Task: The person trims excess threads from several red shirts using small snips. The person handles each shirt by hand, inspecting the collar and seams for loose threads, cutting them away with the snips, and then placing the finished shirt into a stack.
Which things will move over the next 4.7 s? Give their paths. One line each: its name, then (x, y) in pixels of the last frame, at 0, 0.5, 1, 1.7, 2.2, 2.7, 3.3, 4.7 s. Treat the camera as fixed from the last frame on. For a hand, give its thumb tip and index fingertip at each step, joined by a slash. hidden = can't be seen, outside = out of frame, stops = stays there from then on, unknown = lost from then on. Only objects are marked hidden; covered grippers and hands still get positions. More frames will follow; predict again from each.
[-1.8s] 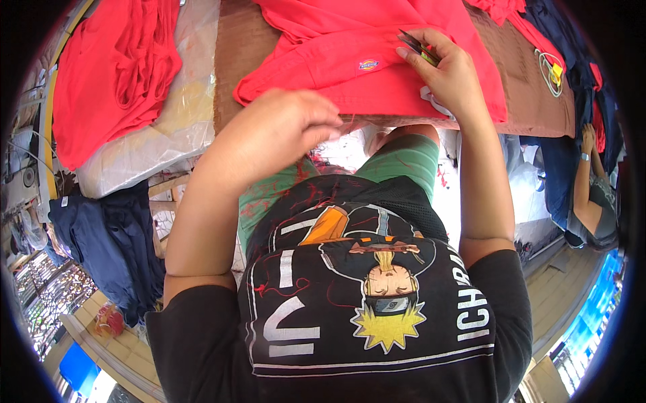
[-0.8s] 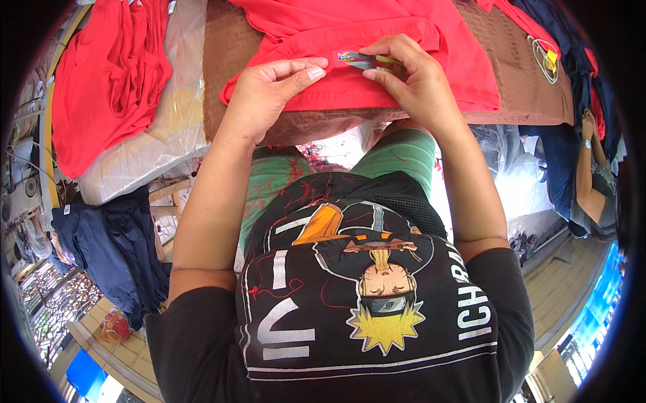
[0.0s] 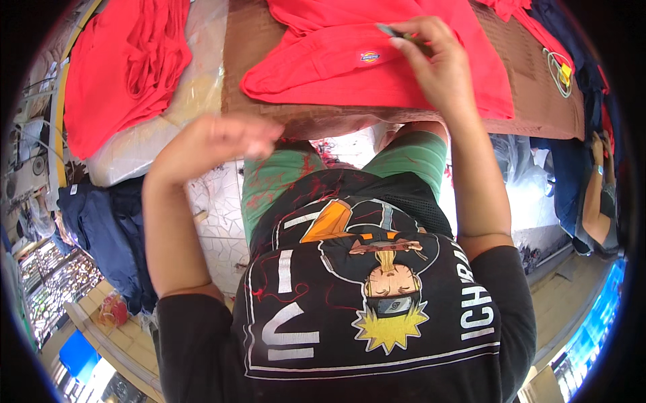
small thread snips: (403, 36) (440, 37) (447, 36) (453, 38) (468, 41) (474, 22) (485, 32) (424, 47)
left hand: (256, 152)/(266, 144) (315, 120)/(317, 108) (215, 190)/(209, 176) (303, 183)/(309, 167) (280, 198)/(282, 174) (264, 131)/(250, 125) (253, 152)/(239, 149) unknown
right hand: (394, 41)/(393, 27) (426, 37)/(433, 21) (430, 36)/(436, 21) (442, 38)/(444, 22) (457, 39)/(460, 21) (477, 34)/(477, 8) (482, 38)/(490, 15) (415, 48)/(422, 36)

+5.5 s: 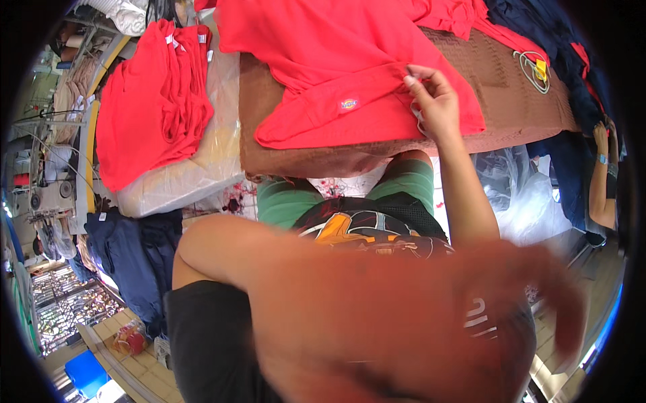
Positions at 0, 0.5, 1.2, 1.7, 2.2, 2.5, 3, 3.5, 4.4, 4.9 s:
small thread snips: (419, 82) (521, 80) outside (467, 95) (422, 91) (429, 153) (430, 130) (434, 99) (410, 111) (407, 114)
red shirt with logo patches: (358, 81) (331, 81) (295, 47) (301, 82) (296, 76) (295, 92) (296, 91) (282, 91) (281, 97) (282, 97)
left hand: outside/(542, 375) (131, 121)/(127, 118) (286, 153)/(287, 137) (201, 117)/(205, 99) (368, 111)/(374, 100) (347, 156)/(352, 143) (401, 127)/(409, 107) (393, 100)/(381, 106) (400, 96)/(389, 108) (394, 83)/(391, 98)
right hand: (413, 80)/(414, 70) (495, 60)/(497, 52) outside (448, 95)/(442, 95) (417, 96)/(412, 84) (416, 151)/(410, 149) (416, 133)/(411, 135) (428, 102)/(422, 87) (413, 116)/(408, 104) (408, 118)/(406, 107)

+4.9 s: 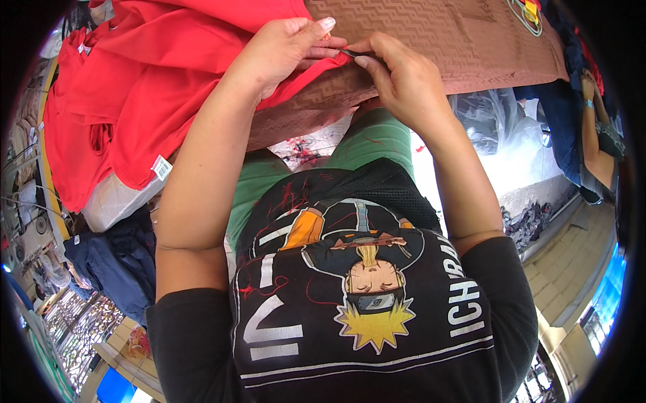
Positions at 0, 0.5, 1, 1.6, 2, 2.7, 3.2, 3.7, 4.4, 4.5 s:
small thread snips: (358, 55) (348, 62) (416, 38) (390, 48) (354, 58) (414, 23) (394, 32) (386, 21) (395, 22) (393, 32)
red shirt with logo patches: (192, 69) (189, 69) (284, 43) (197, 50) (184, 55) (188, 54) (184, 47) (174, 48) (188, 41) (187, 40)
left hand: (335, 17)/(336, 38) (336, 16)/(336, 35) (336, 68)/(319, 60) (322, 51)/(321, 39) (315, 47)/(318, 36) (318, 43)/(333, 25) (313, 50)/(314, 36) (300, 70)/(310, 64) (337, 62)/(322, 26) (336, 58)/(319, 24)
right hand: (360, 60)/(356, 45) (353, 68)/(349, 53) (410, 44)/(407, 27) (382, 60)/(383, 36) (353, 69)/(345, 38) (382, 21)/(391, 14) (360, 38)/(362, 40) (350, 20)/(358, 48) (359, 22)/(354, 22) (362, 23)/(365, 12)

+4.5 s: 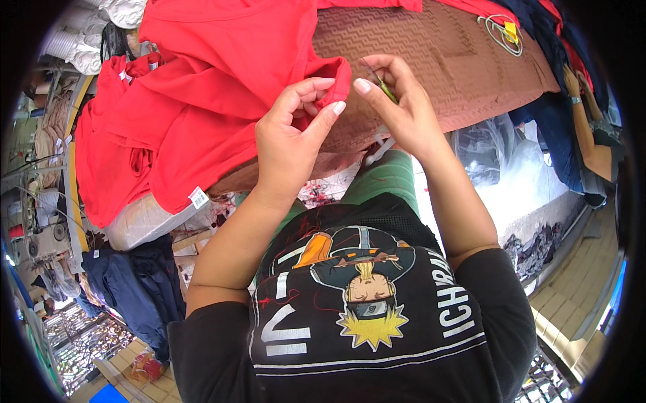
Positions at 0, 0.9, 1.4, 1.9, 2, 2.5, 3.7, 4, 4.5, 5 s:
small thread snips: (383, 85) (414, 63) (391, 4) (524, 0) (522, 1) (547, 13) (422, 93) (414, 104) (422, 98) (411, 114)
red shirt with logo patches: (232, 91) (207, 89) (217, 88) (282, 86) (319, 51) (320, 35) (298, 97) (296, 100) (306, 87) (277, 103)
left hand: (342, 110)/(328, 83) (328, 70)/(318, 57) (337, 5)/outside (284, 46)/(281, 37) (302, 80)/(293, 63) (213, 18)/outside (365, 113)/(366, 100) (368, 106)/(363, 103) (352, 140)/(352, 157) (353, 115)/(349, 100)
right hand: (359, 81)/(362, 70) (383, 55)/(390, 46) outside/(385, 1) outside outside (539, 0)/outside (401, 93)/(400, 85) (402, 105)/(402, 90) (405, 103)/(407, 87) (394, 115)/(388, 110)

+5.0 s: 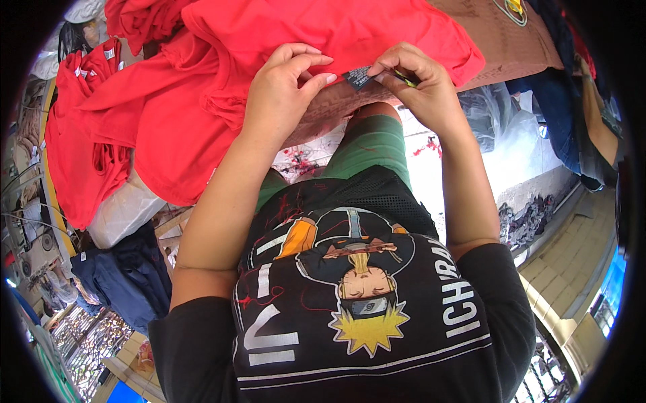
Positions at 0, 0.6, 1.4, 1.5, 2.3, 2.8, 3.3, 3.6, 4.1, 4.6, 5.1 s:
small thread snips: (403, 77) (393, 49) (429, 48) (427, 54) (397, 61) (408, 61) (489, 14) (487, 39) (385, 81) (398, 58) (393, 80)
red shirt with logo patches: (237, 71) (232, 66) (286, 39) (286, 29) (246, 75) (272, 57) (257, 36) (265, 57) (250, 72) stops
left hand: (332, 79)/(327, 60) (314, 57)/(314, 56) (275, 77)/(277, 86) (290, 90)/(288, 83) (270, 158)/(267, 145) (261, 54)/(259, 48) (316, 78)/(314, 59) (292, 124)/(290, 116) (361, 105)/(355, 69) (356, 89)/(349, 67) (356, 65)/(342, 65)
right hand: (382, 78)/(375, 72) (373, 54)/(377, 40) (397, 52)/(410, 30) (395, 57)/(407, 33) (381, 62)/(379, 43) (393, 51)/(391, 33) outside (465, 25)/(462, 15) (364, 82)/(365, 82) (371, 62)/(369, 62) (357, 84)/(370, 83)

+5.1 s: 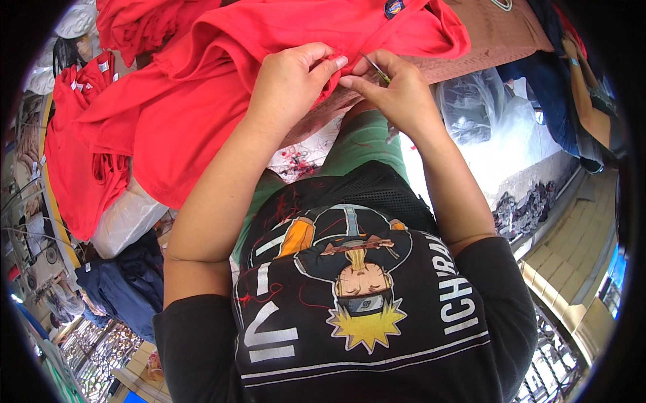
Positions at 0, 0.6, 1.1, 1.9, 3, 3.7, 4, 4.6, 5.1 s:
small thread snips: (380, 72) (382, 63) (390, 83) (378, 92) (370, 107) (374, 102) (397, 92) (388, 97) (370, 96)
left hand: (341, 60)/(328, 62) (353, 79)/(343, 70) (356, 73)/(321, 77) (351, 73)/(330, 77) (336, 118)/(331, 108) (345, 132)/(337, 125) (330, 92)/(321, 82) (337, 73)/(336, 92) (309, 120)/(320, 97)
right hand: (344, 79)/(357, 77) (354, 63)/(357, 54) (376, 91)/(373, 84) (372, 101)/(369, 89) (363, 118)/(372, 101) (362, 107)/(371, 92) (379, 99)/(389, 81) (369, 106)/(376, 92) (346, 108)/(345, 97)

